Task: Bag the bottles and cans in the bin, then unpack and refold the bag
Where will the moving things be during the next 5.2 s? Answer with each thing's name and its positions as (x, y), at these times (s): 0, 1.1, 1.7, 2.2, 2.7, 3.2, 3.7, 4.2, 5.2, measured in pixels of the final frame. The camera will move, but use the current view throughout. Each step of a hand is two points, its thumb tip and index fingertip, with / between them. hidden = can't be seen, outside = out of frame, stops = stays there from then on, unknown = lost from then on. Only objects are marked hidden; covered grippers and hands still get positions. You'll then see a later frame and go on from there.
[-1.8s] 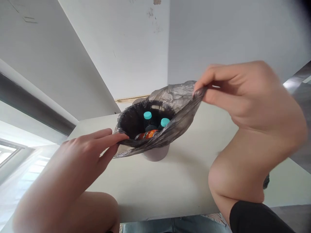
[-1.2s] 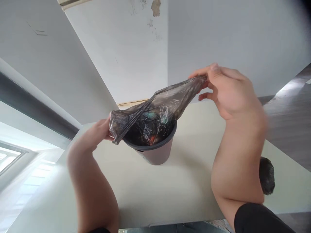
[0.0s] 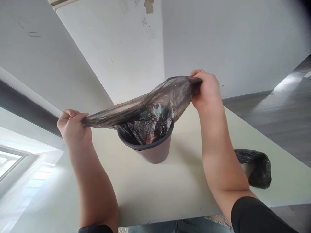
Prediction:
black trash bag filled with bottles and cans: (152, 118) (148, 118) (145, 126) (146, 126) (145, 131) (141, 131) (138, 130) (140, 135) (145, 128)
left hand: (88, 114)/(74, 120) (106, 113)/(119, 102) (99, 102)/(99, 118) (132, 111)/(137, 107) (149, 125)/(142, 125) (130, 110)/(132, 116) (130, 107)/(124, 126) (136, 125)/(123, 135) (117, 110)/(117, 102)
right hand: (191, 70)/(191, 77) (174, 119)/(152, 89) (180, 82)/(180, 88) (145, 105)/(156, 104) (141, 116)/(145, 121) (135, 120)/(138, 113) (141, 121)/(143, 129) (138, 123)/(140, 128) (159, 122)/(173, 126)

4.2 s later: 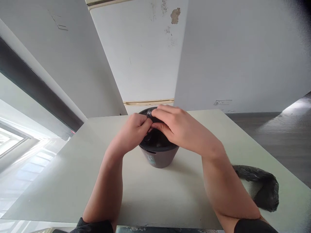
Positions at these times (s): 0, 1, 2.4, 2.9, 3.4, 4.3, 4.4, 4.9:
black trash bag filled with bottles and cans: (155, 135) (158, 128) (154, 125) (149, 121) (147, 117) (62, 106) (52, 98) (192, 31)
small mauve waste bin with dark rim: (159, 148) (159, 148) (159, 148) (159, 148) (165, 145) (162, 145) (162, 145) (165, 138)
left hand: (151, 125)/(140, 132) (132, 107)/(133, 100) (141, 119)/(146, 113) (141, 123)/(150, 115) (150, 122)/(157, 116) (144, 122)/(153, 115) (143, 121)/(152, 113) (143, 118)/(150, 108)
right hand: (157, 123)/(156, 128) (174, 125)/(188, 131) (151, 98)/(157, 109) (153, 87)/(160, 100) (148, 90)/(153, 101) (170, 119)/(162, 122) (172, 112)/(163, 114) unknown

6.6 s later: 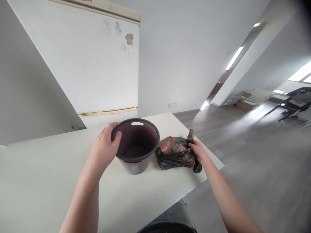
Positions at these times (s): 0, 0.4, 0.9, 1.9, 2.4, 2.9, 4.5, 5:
empty black plastic bag: (197, 166) (197, 166) (220, 151) (110, 137) (113, 136) (119, 141) (108, 142) (118, 145)
small mauve waste bin with dark rim: (136, 146) (135, 146) (134, 143) (136, 162) stops
left hand: (119, 132)/(120, 126) (118, 131)/(121, 128) (118, 130)/(118, 126) (104, 133)/(102, 128) (79, 126)/(79, 123) (96, 129)/(86, 120) outside (9, 132)/(26, 148)
right hand: (188, 144)/(185, 141) (201, 150)/(201, 151) (231, 150)/(230, 152) (123, 142)/(130, 142) (150, 116)/(144, 106) (119, 141)/(122, 108) (168, 109)/(171, 99) (109, 127)/(101, 112)

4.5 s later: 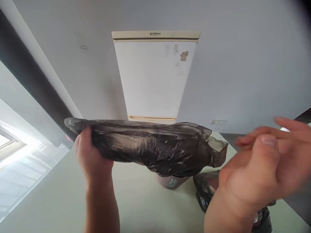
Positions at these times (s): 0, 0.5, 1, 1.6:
empty black plastic bag: (148, 146) (153, 155) (159, 147) (156, 120)
left hand: (90, 126)/(97, 135) (108, 124)/(110, 136) (109, 134)/(98, 128) (116, 126)/(118, 125)
right hand: (249, 136)/(257, 123) (165, 137)/(160, 121) (153, 134)/(157, 125) (180, 90)/(190, 103)

